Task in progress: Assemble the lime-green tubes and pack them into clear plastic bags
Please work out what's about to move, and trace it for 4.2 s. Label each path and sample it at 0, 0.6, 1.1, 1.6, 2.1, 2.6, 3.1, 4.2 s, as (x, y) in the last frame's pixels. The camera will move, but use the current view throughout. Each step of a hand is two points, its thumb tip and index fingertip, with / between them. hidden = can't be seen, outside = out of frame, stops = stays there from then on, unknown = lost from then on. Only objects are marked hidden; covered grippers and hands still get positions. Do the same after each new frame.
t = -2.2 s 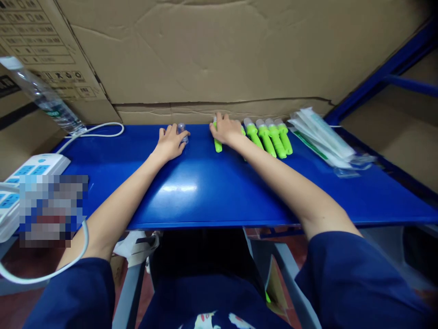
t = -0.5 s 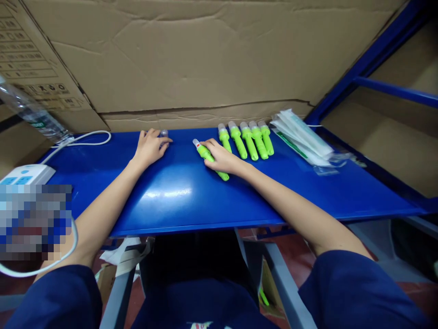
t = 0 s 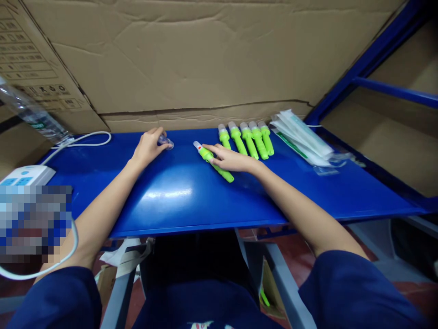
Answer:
lime-green tube: (214, 162) (215, 164) (214, 162) (214, 165) (210, 150) (207, 151) stops
clear plastic cap: (166, 142) (175, 145) (176, 149) (176, 148) (177, 147) (185, 148) (188, 152) (189, 153)
left hand: (170, 145)/(168, 136) (176, 149)/(177, 141) (182, 154)/(183, 143) (182, 154)/(179, 145) (183, 153)/(180, 143) (191, 154)/(188, 143) (196, 159)/(193, 145) (196, 159)/(194, 145)
right hand: (210, 159)/(201, 144) (209, 166)/(201, 148) (215, 169)/(200, 148) (211, 168)/(201, 149) (211, 154)/(199, 140) (212, 150)/(195, 143) (203, 154)/(196, 137) (203, 153)/(194, 142)

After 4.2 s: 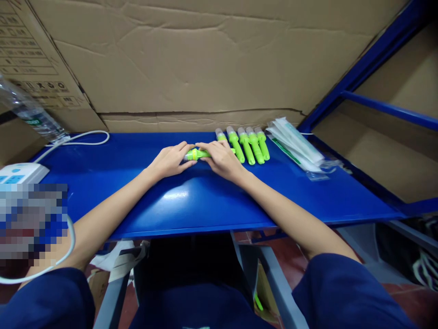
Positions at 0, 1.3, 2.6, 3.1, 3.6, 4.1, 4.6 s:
lime-green tube: (204, 154) (198, 144) (197, 147) (195, 147) (196, 145) (194, 150) (199, 149)
clear plastic cap: (188, 155) (176, 148) (174, 150) (173, 149) (173, 146) (177, 149) (180, 152)
left hand: (194, 161)/(193, 147) (186, 153)/(181, 143) (187, 157)/(183, 145) (185, 155)/(182, 141) (186, 154)/(181, 143) (186, 155)/(184, 143) (191, 158)/(186, 140)
right hand: (202, 156)/(194, 145) (213, 141)/(212, 138) (213, 144)/(215, 147) (210, 143)/(213, 147) (211, 147)/(210, 147) (207, 145)/(215, 160) (203, 153)/(204, 145)

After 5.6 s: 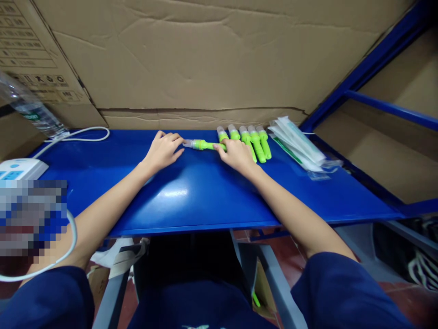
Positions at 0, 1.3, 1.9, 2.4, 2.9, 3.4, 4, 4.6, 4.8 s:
lime-green tube: (207, 145) (216, 154) (216, 154) (216, 154) (216, 154) (216, 154) (203, 156) (207, 161) (208, 140)
clear plastic cap: (188, 143) (206, 137) (206, 137) (206, 137) (206, 137) (206, 137) (194, 137) hidden hidden
clear plastic bag with paper insert: (302, 140) (292, 139) (281, 132) (192, 152) (181, 157) (161, 155) (157, 159) (154, 160) (154, 162)
left hand: (182, 149)/(185, 144) (182, 150)/(182, 151) (181, 150)/(182, 152) (181, 139)/(179, 130) (188, 162)/(189, 148) (190, 165)/(190, 148) (191, 164)/(189, 150) (188, 167)/(187, 150) (188, 166)/(187, 150)
right hand: (216, 146)/(220, 147) (286, 141)/(289, 136) (280, 133)/(277, 131) (208, 147)/(199, 136) (226, 140)/(220, 137) (216, 150)/(205, 151) (207, 156)/(194, 152) (213, 152)/(203, 149) (214, 147)/(209, 137)

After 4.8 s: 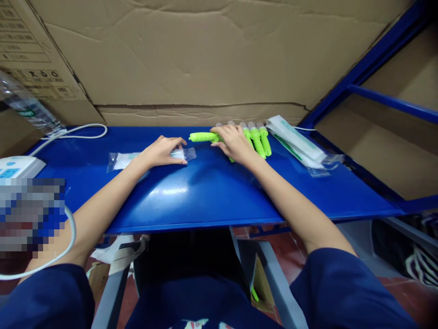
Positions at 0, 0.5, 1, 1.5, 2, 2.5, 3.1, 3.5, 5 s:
lime-green tube: (207, 137) (197, 149) (195, 156) (194, 154) (188, 153) (187, 154) (182, 153) (179, 153) (169, 153)
clear plastic cap: hidden hidden (216, 154) (215, 151) (206, 153) (208, 152) (201, 153) (198, 154) (188, 152)
clear plastic bag with paper insert: (151, 159) (151, 159) (152, 157) (154, 157) (160, 155) (162, 153) stops
left hand: (187, 164)/(185, 147) (186, 161)/(187, 146) (188, 164)/(187, 147) (187, 163)/(187, 148) (189, 160)/(189, 150) (186, 163)/(183, 149) (186, 162)/(184, 150) (186, 162)/(185, 151) (181, 144)/(180, 141)
right hand: (212, 143)/(207, 134) (208, 151)/(204, 138) (211, 156)/(208, 141) (217, 155)/(213, 150) (208, 159)/(206, 152) (211, 158)/(208, 151) (206, 156)/(205, 154) (205, 157)/(206, 158) (204, 158)/(202, 159)

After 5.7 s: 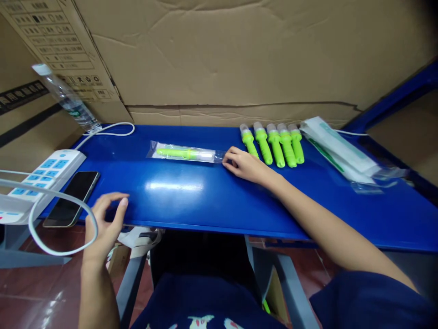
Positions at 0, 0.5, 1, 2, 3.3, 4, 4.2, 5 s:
lime-green tube: (181, 154) (181, 154) (181, 154) (188, 149) stops
clear plastic cap: (205, 156) (205, 156) (205, 156) (216, 151) hidden (216, 152) stops
left hand: (125, 199)/(124, 197) (129, 178)/(118, 166) (190, 167)/(187, 148) (209, 147)/(211, 147) (220, 152)/(219, 154) (218, 151)/(219, 143) (218, 154)/(219, 143) (220, 159)/(219, 151)
right hand: (225, 163)/(224, 165) (224, 163)/(224, 165) (225, 162)/(223, 164) (234, 152)/(231, 153) (226, 153)/(222, 155) (226, 150)/(217, 150) (227, 151)/(218, 150) (221, 155)/(216, 149)

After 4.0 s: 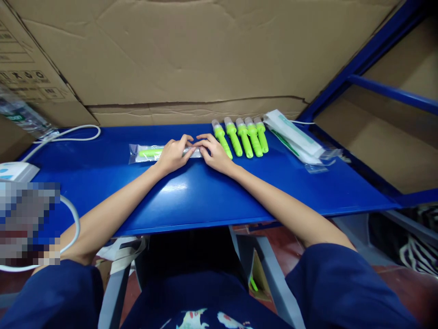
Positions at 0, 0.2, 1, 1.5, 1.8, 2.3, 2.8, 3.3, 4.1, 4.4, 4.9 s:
lime-green tube: (163, 152) (163, 151) (161, 151) (161, 151) (161, 151) (163, 149) (165, 148) (168, 150) (174, 139) (171, 141) (167, 139)
clear plastic bag with paper insert: (164, 153) (165, 152) (163, 152) (162, 153) (162, 152) (164, 150) (166, 149) (169, 150) (175, 141) (173, 144) (166, 142)
left hand: (193, 149)/(193, 141) (192, 152)/(193, 141) (195, 157)/(193, 149) (195, 155)/(191, 150) (193, 153)/(191, 150) (192, 154)/(193, 150) (194, 154)/(194, 151) (193, 157)/(192, 139) (177, 140)/(180, 138) (182, 139)/(181, 141) (179, 145)/(175, 144)
right hand: (200, 148)/(192, 148) (201, 148)/(193, 148) (196, 153)/(191, 148) (197, 153)/(192, 146) (196, 154)/(192, 147) (195, 154)/(193, 149) (198, 153)/(195, 152) (200, 150)/(195, 141) (193, 153)/(190, 152) (191, 159)/(186, 154) (264, 124)/(269, 115)

